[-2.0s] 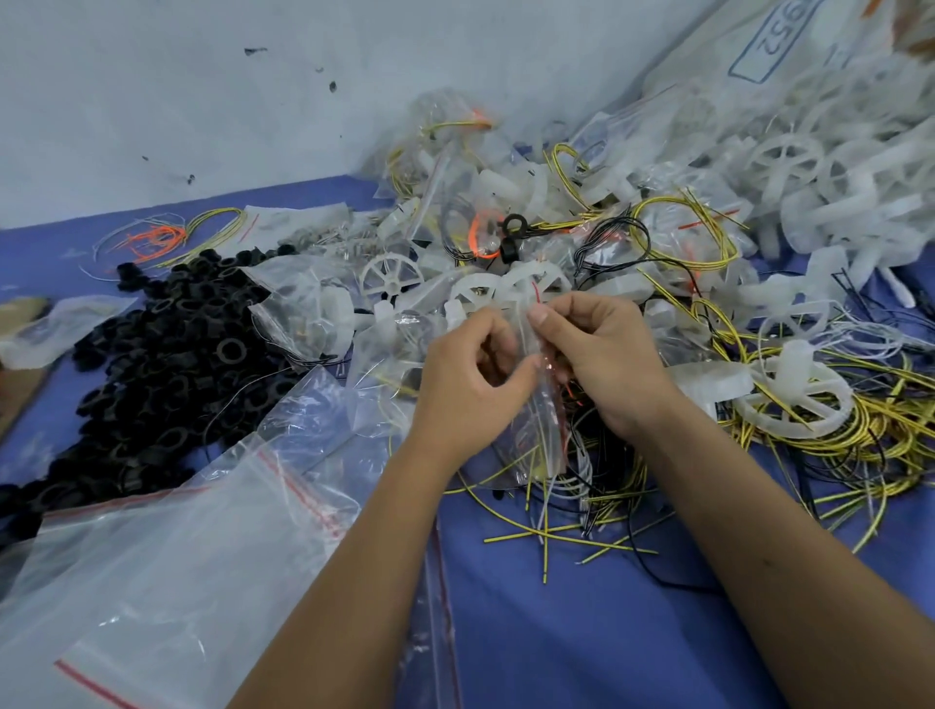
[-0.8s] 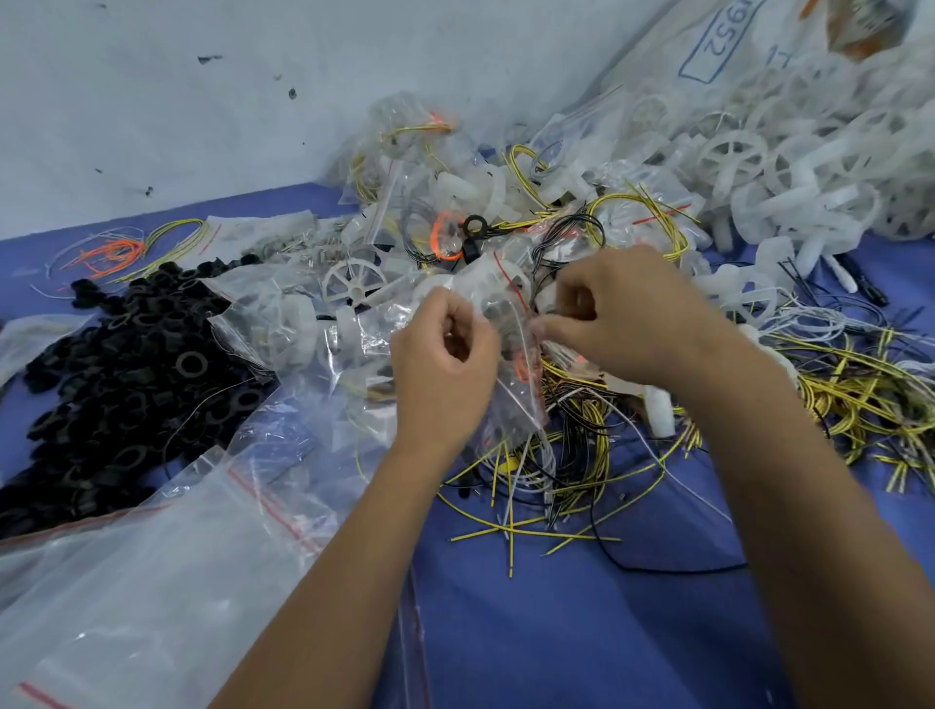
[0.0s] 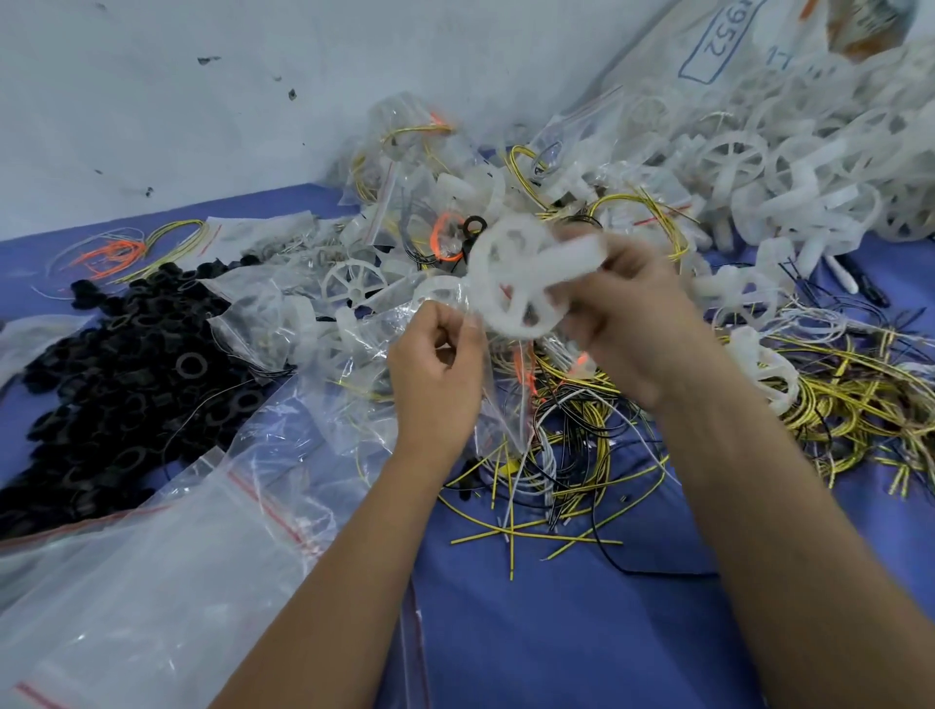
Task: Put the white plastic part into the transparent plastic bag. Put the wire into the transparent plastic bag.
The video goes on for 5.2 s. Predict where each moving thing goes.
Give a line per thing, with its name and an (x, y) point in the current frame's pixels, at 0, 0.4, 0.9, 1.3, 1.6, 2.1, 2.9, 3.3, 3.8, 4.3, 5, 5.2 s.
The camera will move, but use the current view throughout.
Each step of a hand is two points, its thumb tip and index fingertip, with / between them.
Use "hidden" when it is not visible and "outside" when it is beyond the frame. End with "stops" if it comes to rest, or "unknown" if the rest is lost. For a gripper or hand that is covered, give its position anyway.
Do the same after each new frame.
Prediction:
transparent zip bag with red seal: (489, 373) (482, 360) (359, 323) (339, 296) (342, 296) (343, 316) (376, 354) (367, 347) (402, 341) (460, 339) (438, 335) (441, 334)
white plastic wheel with stem: (523, 275) (511, 350) hidden hidden hidden (488, 249) (382, 361) (361, 369) (394, 392) (419, 399) (408, 398) (408, 398)
white plastic wheel with stem: (763, 376) (763, 376) (763, 376) (763, 376) (763, 376) (763, 376) (763, 376) (763, 376) (763, 376) (752, 385) (716, 360) (688, 358)
left hand: (476, 317)/(475, 340) (455, 301)/(448, 339) (503, 304)/(495, 331) (519, 304)/(516, 331) (502, 291)/(504, 323) (460, 245)/(464, 286) (486, 243)/(490, 283) (503, 231)/(508, 275) (483, 275)/(489, 309) (555, 346)/(536, 358) (499, 329)/(494, 363) (499, 325)/(498, 363)
right hand: (541, 283)/(534, 252) (507, 334)/(514, 315) (516, 316)/(535, 317) (501, 332)/(506, 354) (503, 307)/(482, 288) (518, 310)/(480, 294) (473, 384)/(471, 387) (491, 395)/(438, 381) (577, 296)/(539, 306) (716, 340)/(711, 329) (668, 298)/(687, 295) (664, 273)/(686, 283)

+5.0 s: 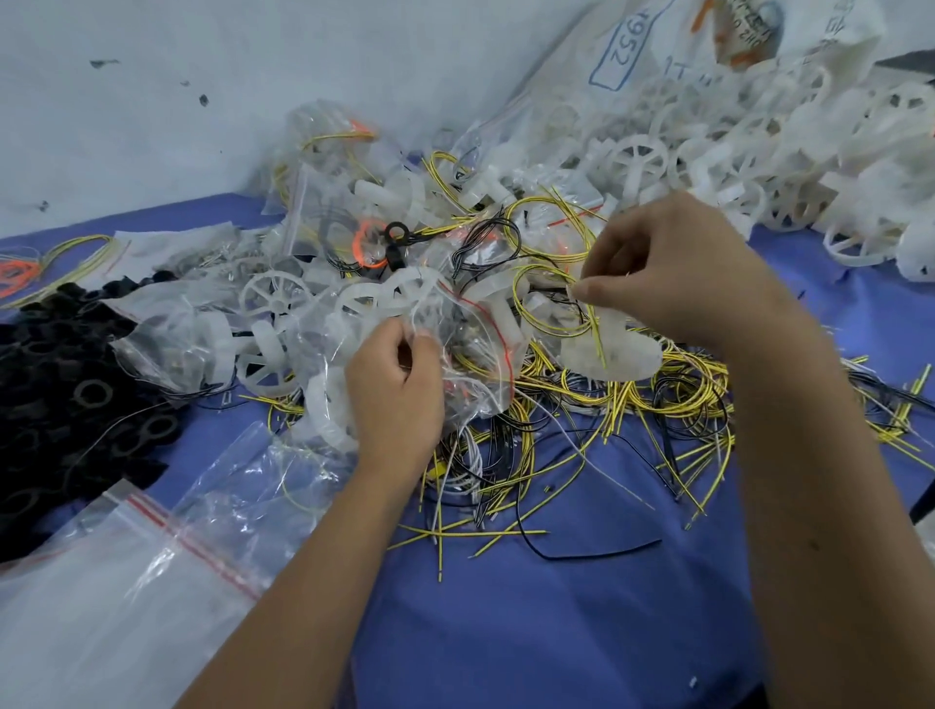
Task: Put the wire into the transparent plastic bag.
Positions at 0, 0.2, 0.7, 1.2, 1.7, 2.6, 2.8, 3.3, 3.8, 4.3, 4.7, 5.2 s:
transparent zip bag with red seal: (358, 344) (361, 342) (348, 350) (318, 354) (321, 361) (316, 368) (319, 370) (309, 364) (290, 377) (292, 382) (291, 382) (316, 372)
white plastic wheel with stem: (329, 409) (329, 410) (327, 412) (327, 412) (327, 404) (291, 408) (295, 407) (289, 404) (281, 411) (282, 412) (281, 415) (297, 412)
white plastic wheel with stem: (611, 351) (577, 351) (557, 325) (469, 363) (318, 333) (294, 347) (299, 346) (289, 345) (268, 355) (270, 356) (265, 359) (287, 353)
coiled yellow wire: (552, 297) (537, 292) (530, 299) (523, 307) (514, 316) (514, 316) (537, 316) (562, 261) (440, 360) (453, 346) (444, 360) (461, 379)
left hand: (421, 333)/(417, 368) (420, 330)/(421, 367) (410, 324)/(412, 362) (419, 295)/(423, 321) (478, 261)/(475, 299) (393, 309)/(399, 343) (398, 314)/(404, 344) (385, 320)/(393, 341) (388, 288)/(387, 309) (407, 272)/(402, 293) (379, 286)/(382, 300) (462, 293)/(459, 302)
right hand: (574, 294)/(589, 291) (561, 272)/(582, 280) (555, 234)/(566, 264) (459, 294)/(469, 312) (432, 297)/(437, 313) (510, 301)/(476, 287) (578, 272)/(572, 264) (612, 231)/(596, 241) (464, 328)/(473, 331) (486, 296)/(481, 303) (472, 323)/(474, 333) (463, 303)/(456, 308)

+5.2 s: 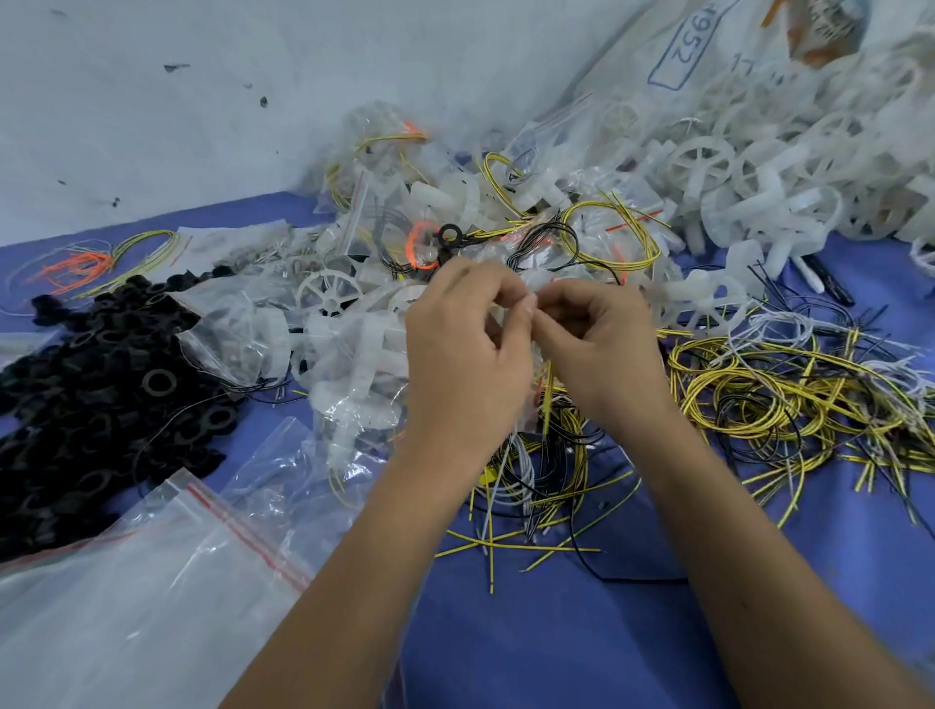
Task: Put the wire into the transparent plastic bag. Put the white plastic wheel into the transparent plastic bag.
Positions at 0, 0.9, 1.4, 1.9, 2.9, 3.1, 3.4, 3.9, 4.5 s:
transparent zip bag with red seal: (373, 373) (389, 375) (406, 384) (404, 391) (396, 337) (395, 336) (386, 328) (332, 309) (358, 324)
white plastic wheel with stem: (355, 412) (366, 420) (374, 424) (362, 422) (290, 420) (289, 420) (285, 416) hidden hidden
white plastic wheel with stem: (359, 355) (386, 360) (375, 360) (375, 360) hidden hidden hidden hidden hidden
coiled yellow wire: (545, 392) (425, 327) (414, 364) (401, 405) (401, 359) (400, 358) (385, 354) (363, 367) (373, 374)
orange wire: (506, 390) (506, 390) (506, 390) (506, 390) (506, 390) (497, 373) (498, 367) (499, 377) (523, 383)
left hand: (523, 299)/(520, 307) (537, 300)/(535, 309) (581, 333)/(582, 341) (562, 332)/(561, 340) (308, 287)/(317, 294) (304, 285)/(312, 294) (288, 278)/(295, 292) (234, 271)/(238, 283) (263, 266)/(267, 276)
right hand: (521, 309)/(513, 313) (503, 354)/(483, 355) unknown

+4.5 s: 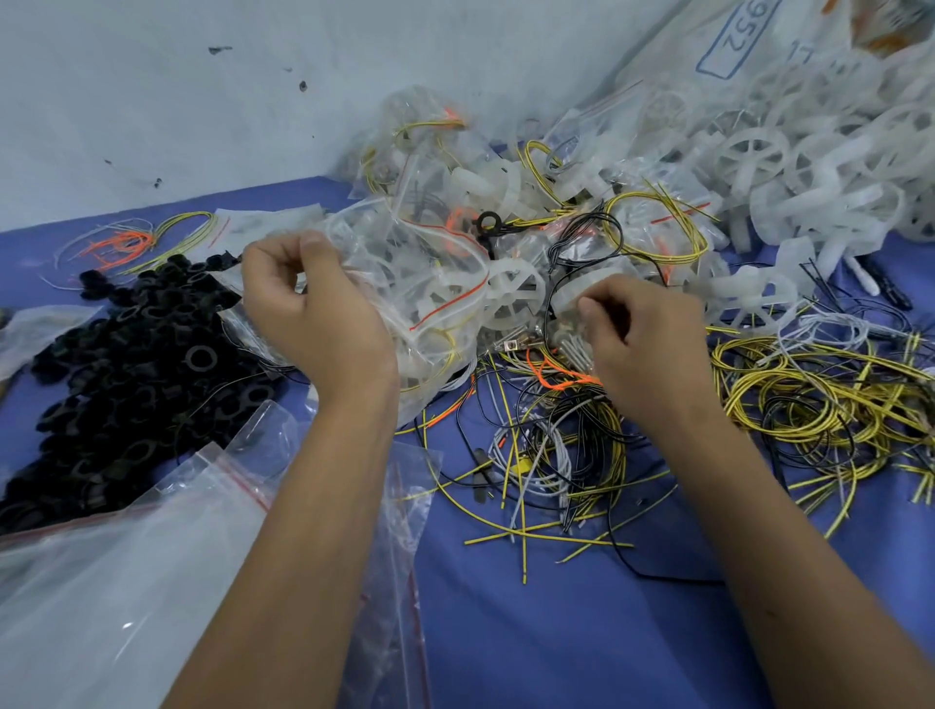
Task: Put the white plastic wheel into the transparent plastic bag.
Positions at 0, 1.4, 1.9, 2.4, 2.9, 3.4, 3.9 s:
transparent zip bag with red seal: (402, 307) (466, 325) (491, 353) (423, 365) (422, 377) (428, 374) (417, 369)
white plastic wheel with stem: hidden (342, 394) (352, 398) (368, 404) stops
white plastic wheel with stem: hidden hidden (364, 343) (394, 342) stops
coiled yellow wire: (431, 354) hidden hidden (418, 377) (429, 387) (431, 389) (411, 377)
orange wire: (561, 374) (570, 296) (699, 222) (600, 250) (590, 254) (586, 254) (563, 281)
left hand: (311, 245)/(317, 255) (408, 243)/(413, 259) (494, 293)/(495, 283) (560, 251)/(579, 275) (570, 276)/(580, 283) (607, 273)/(530, 269) (543, 279)/(546, 308)
right hand: (585, 301)/(577, 312) (613, 262)/(610, 272) (762, 218)/(751, 232) (659, 233)/(657, 251) (639, 251)/(645, 262) (640, 247)/(651, 256) (601, 285)/(585, 302)

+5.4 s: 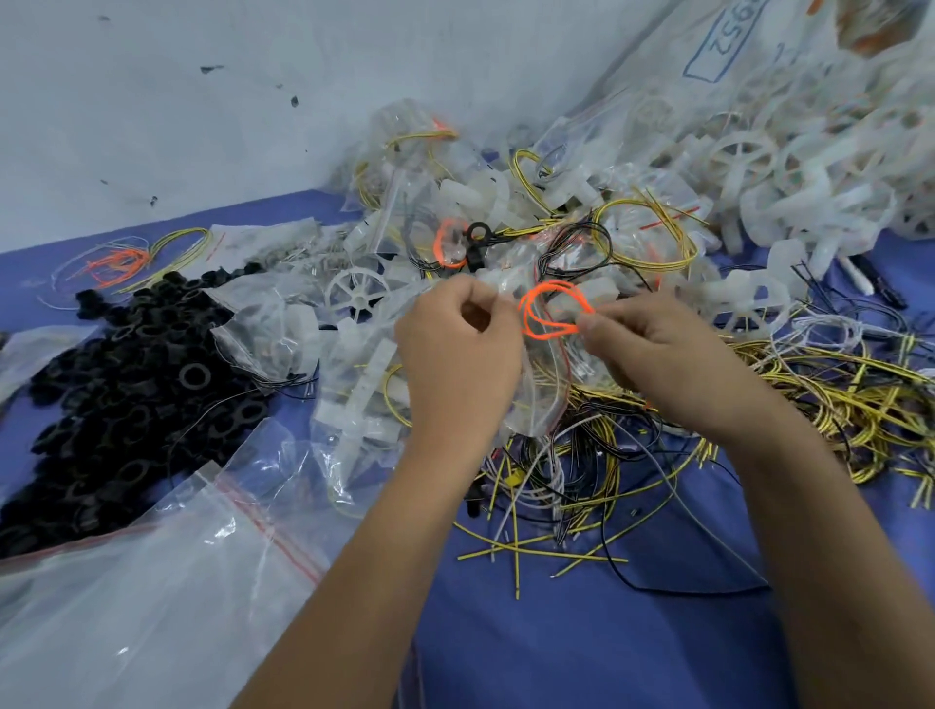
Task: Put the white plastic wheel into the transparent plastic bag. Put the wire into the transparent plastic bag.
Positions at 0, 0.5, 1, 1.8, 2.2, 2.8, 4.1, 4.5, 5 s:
transparent zip bag with red seal: (394, 387) (411, 387) (423, 389) (400, 389) (463, 373) (465, 373) (410, 381) (424, 381) (421, 387)
white plastic wheel with stem: (355, 428) (363, 429) (378, 430) (359, 427) (340, 423) (340, 426) (357, 430) (380, 428) (377, 428)
white plastic wheel with stem: (373, 365) (389, 365) (393, 367) (377, 377) (346, 377) (347, 377) (380, 376) (393, 368) (387, 369)
coiled yellow wire: (397, 395) (420, 399) (437, 411) hidden hidden hidden hidden hidden hidden
orange wire: (555, 310) (600, 363) (449, 372) (399, 404) (370, 399) (370, 398) (418, 408) (443, 406) (443, 418)
coiled black wire: hidden hidden hidden (579, 437) (584, 423) (590, 414) (568, 396) (534, 401) (492, 407)
left hand: (500, 299)/(507, 323) (555, 296)/(549, 320) (599, 311)/(588, 328) (491, 321)/(494, 342) (440, 305)/(450, 321) (446, 307)/(452, 326) (543, 308)/(538, 327) (575, 314)/(572, 330) (584, 324)/(582, 335)
right hand: (581, 317)/(625, 362) (564, 311)/(554, 323) (528, 378)/(522, 358) (591, 301)/(591, 316) (588, 395)/(576, 399) (590, 403)/(592, 391) (546, 338)/(549, 348) (548, 349)/(556, 373) (550, 362)/(556, 374)

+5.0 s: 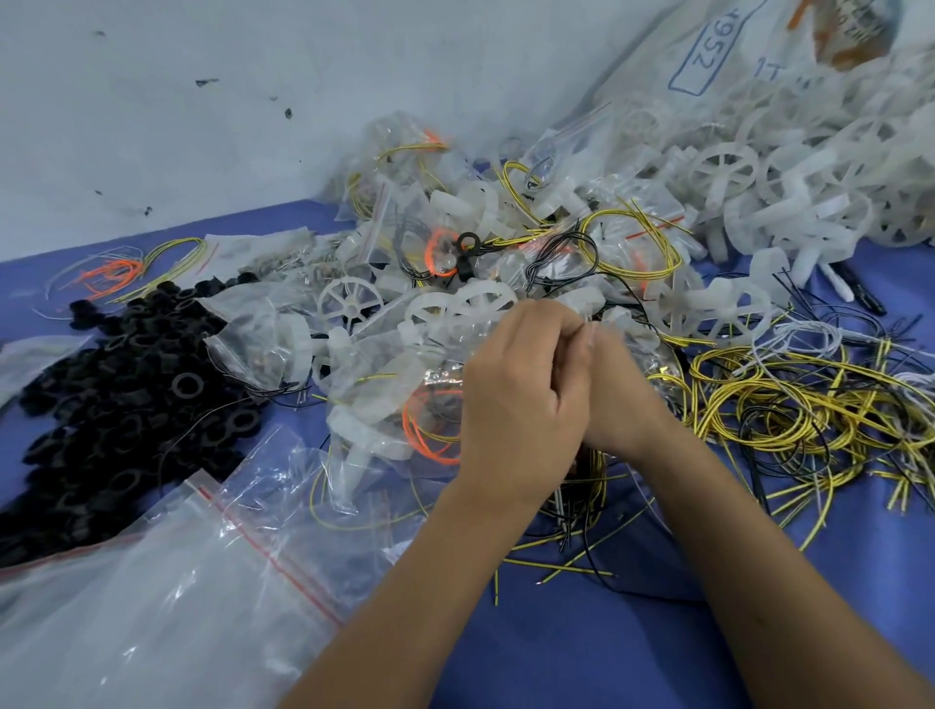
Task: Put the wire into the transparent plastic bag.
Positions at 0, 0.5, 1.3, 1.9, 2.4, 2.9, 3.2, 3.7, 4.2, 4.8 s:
transparent zip bag with red seal: (409, 395) (412, 399) (381, 400) (362, 398) (362, 400) (360, 396) (360, 398) (363, 397) (379, 390) (386, 394)
white plastic wheel with stem: (365, 436) (361, 438) (340, 436) (325, 439) (326, 438) (324, 437) (325, 438) (325, 436) (330, 437) (334, 440)
white plastic wheel with stem: (375, 377) (375, 378) (351, 384) (335, 386) (334, 388) (333, 387) (333, 388) (346, 383) (350, 384) (355, 389)
orange wire: (431, 425) (424, 433) (385, 434) (370, 437) (371, 437) (370, 436) (370, 436) (378, 430) (388, 430) (392, 434)
coiled black wire: (479, 414) (439, 421) hidden hidden hidden hidden hidden (388, 422) (397, 424) (402, 428)
left hand: (568, 332)/(566, 343) (569, 331)/(566, 345) (452, 336)/(459, 351) (422, 332)/(427, 346) (427, 334)/(433, 346) (427, 333)/(436, 347) (430, 325)/(438, 345) (480, 300)/(478, 321) (467, 307)/(472, 332) (482, 325)/(484, 354)
right hand: (537, 369)/(540, 382) (527, 388)/(513, 375) (577, 326)/(544, 325) (461, 271)/(455, 275) (457, 268)/(458, 280) (458, 280)/(438, 266) (457, 235)/(464, 232) (493, 386)/(467, 377) (552, 291)/(539, 300) (648, 305)/(653, 328)

